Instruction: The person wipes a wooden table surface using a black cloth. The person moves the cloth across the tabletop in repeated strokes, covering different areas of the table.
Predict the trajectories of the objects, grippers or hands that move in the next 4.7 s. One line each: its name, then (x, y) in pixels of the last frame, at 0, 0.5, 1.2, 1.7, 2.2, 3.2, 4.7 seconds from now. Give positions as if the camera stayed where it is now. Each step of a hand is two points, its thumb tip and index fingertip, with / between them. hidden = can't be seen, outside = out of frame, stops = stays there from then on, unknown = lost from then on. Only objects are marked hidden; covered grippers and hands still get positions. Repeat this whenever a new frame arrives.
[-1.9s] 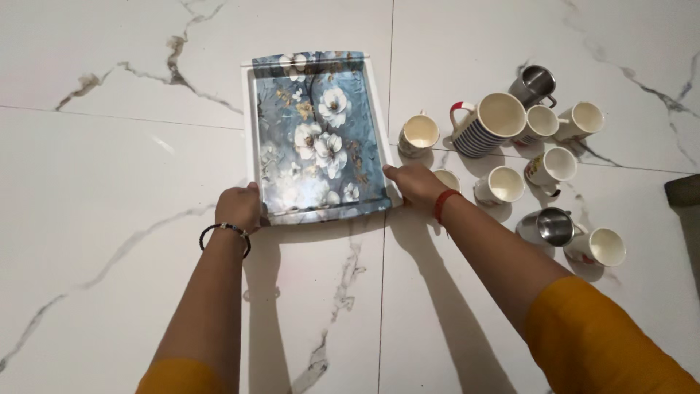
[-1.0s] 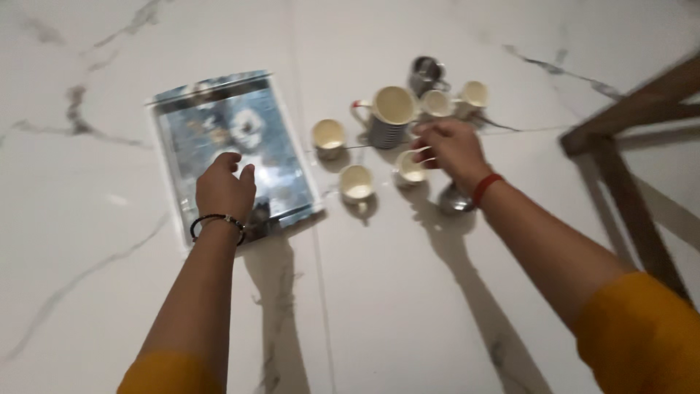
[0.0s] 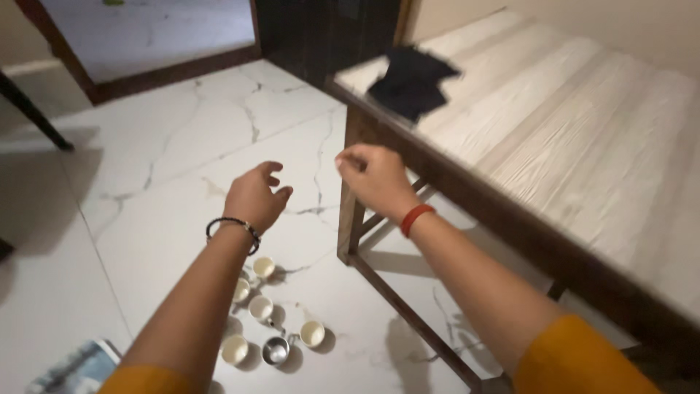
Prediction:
black cloth: (411, 83) (411, 83) (411, 83) (422, 79) outside outside outside
left hand: (289, 191)/(278, 169) (354, 55)/(341, 53) (447, 89)/(426, 60) (416, 85)/(393, 66) outside unknown
right hand: (339, 163)/(339, 163) (553, 1)/(541, 18) (604, 82)/(591, 94) (456, 81)/(432, 58) outside unknown

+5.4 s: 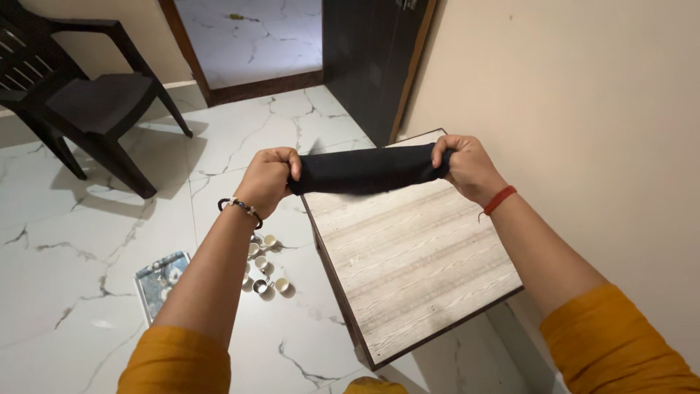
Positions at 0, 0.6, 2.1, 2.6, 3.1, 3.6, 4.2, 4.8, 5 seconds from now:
black cloth: (369, 171) (369, 167) (325, 228) (385, 183) (361, 190) (354, 199) (356, 193) (351, 211) (359, 257)
left hand: (289, 177)/(296, 174) (302, 151)/(324, 148) (354, 170)/(350, 168) (331, 145)/(315, 151) (314, 140)/(318, 154) (299, 152)/(307, 149) (294, 180)/(306, 177) (310, 200)/(311, 196) (315, 261)/(306, 254)
right hand: (441, 163)/(438, 161) (421, 127)/(419, 139) (362, 197)/(350, 205) (428, 147)/(386, 145) (419, 147)/(390, 146) (450, 158)/(414, 164) (411, 177)/(404, 169) (390, 193)/(389, 198) (400, 236)/(405, 231)

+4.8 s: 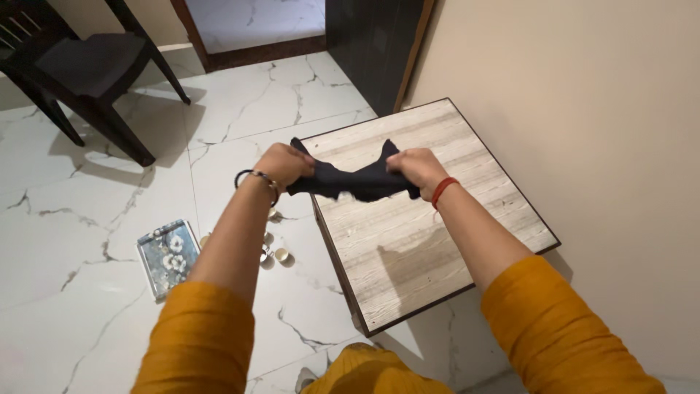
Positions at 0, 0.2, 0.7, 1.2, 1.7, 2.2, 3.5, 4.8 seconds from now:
black cloth: (352, 183) (358, 230) (355, 188) (349, 180) (362, 163) (353, 177) (372, 194) (369, 214)
left hand: (309, 170)/(310, 166) (314, 232)/(304, 225) (310, 180)/(308, 190) (274, 165)/(294, 165) (294, 143)/(306, 146) (370, 160)/(358, 146) (347, 171)/(345, 149) (342, 248)/(342, 230)
right hand: (393, 165)/(392, 170) (401, 209)/(406, 204) (394, 167)/(396, 177) (419, 155)/(413, 155) (413, 125)/(406, 138) (383, 124)/(368, 128) (409, 160)/(405, 147) (362, 229)/(368, 207)

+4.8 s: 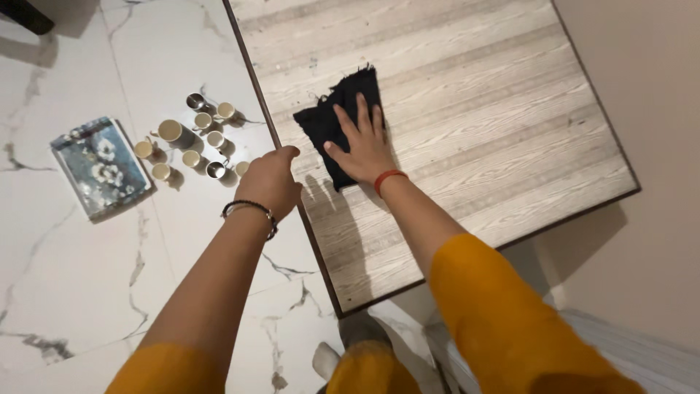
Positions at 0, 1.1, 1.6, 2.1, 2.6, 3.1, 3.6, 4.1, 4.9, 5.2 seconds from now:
black cloth: (345, 123) (394, 220) (560, 175) (373, 226) (512, 195) (379, 243) (505, 201) (378, 235) (517, 177) (382, 205)
left hand: (294, 187)/(295, 154) (334, 245)/(330, 173) (338, 254)/(334, 184) (333, 248)/(326, 211) (347, 289)/(330, 223) (351, 285)/(336, 221) (351, 288)/(335, 222) (350, 278)/(346, 226) (341, 264)/(326, 189) (336, 230)/(326, 188)
right hand: (332, 149)/(343, 110) (396, 260)/(384, 229) (526, 179)/(551, 154) (350, 261)/(347, 225) (504, 229)/(507, 195) (363, 294)/(361, 258) (505, 226)/(499, 202) (368, 283)/(352, 256) (482, 184)/(506, 159) (366, 235)/(361, 203)

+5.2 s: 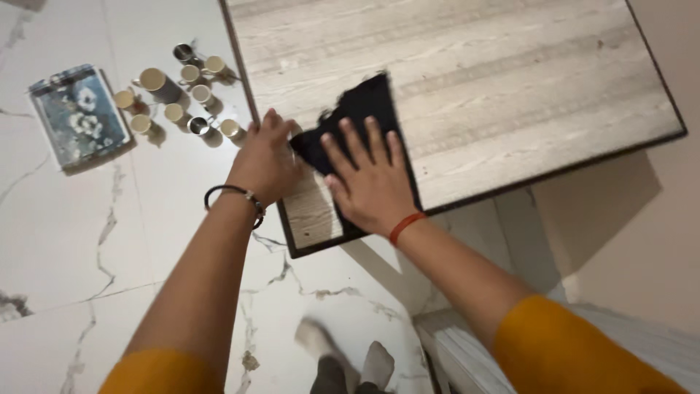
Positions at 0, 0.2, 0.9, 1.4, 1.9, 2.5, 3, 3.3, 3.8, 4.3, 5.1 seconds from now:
black cloth: (358, 142) (321, 126) outside outside outside outside outside outside outside (397, 28) (375, 24)
left hand: (298, 170)/(289, 115) (237, 114)/(236, 92) outside outside outside outside (280, 49)/outside (267, 70)/outside (292, 55)/outside (311, 77)/(271, 15) (289, 112)/(275, 55)
right hand: (334, 181)/(331, 137) (308, 168)/(288, 130) outside outside outside outside (290, 16)/outside (352, 2)/outside outside (392, 74)/(376, 35) (347, 61)/(351, 20)

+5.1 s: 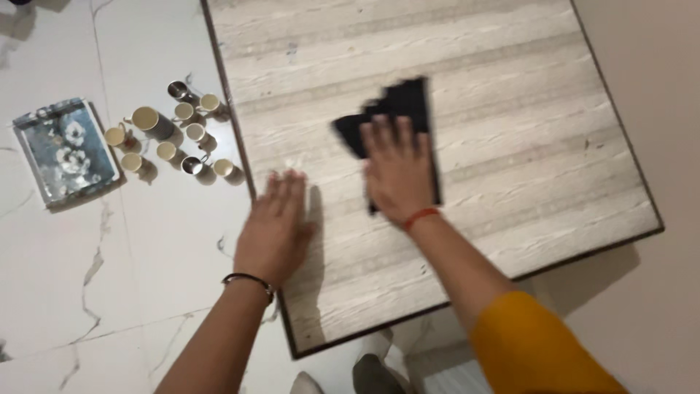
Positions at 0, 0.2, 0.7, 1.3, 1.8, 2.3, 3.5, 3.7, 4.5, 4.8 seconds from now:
black cloth: (394, 129) (306, 184) (278, 294) (367, 207) (480, 219) (372, 176) (355, 195) (385, 186) (384, 217) (293, 259)
left hand: (312, 224)/(297, 170) (240, 248)/(216, 207) (184, 276)/(172, 251) (264, 267)/(247, 223) (297, 302)/(283, 225) (305, 245)/(283, 161) (316, 250)/(295, 160) (314, 254)/(294, 163) (271, 248)/(267, 217) (234, 254)/(230, 224)
right hand: (366, 163)/(369, 124) (292, 221)/(284, 187) (311, 260)/(282, 250) (339, 256)/(331, 213) (430, 235)/(456, 198) (355, 218)/(341, 182) (334, 237)/(321, 202) (378, 224)/(366, 189) (358, 245)/(364, 206) (286, 308)/(263, 279)

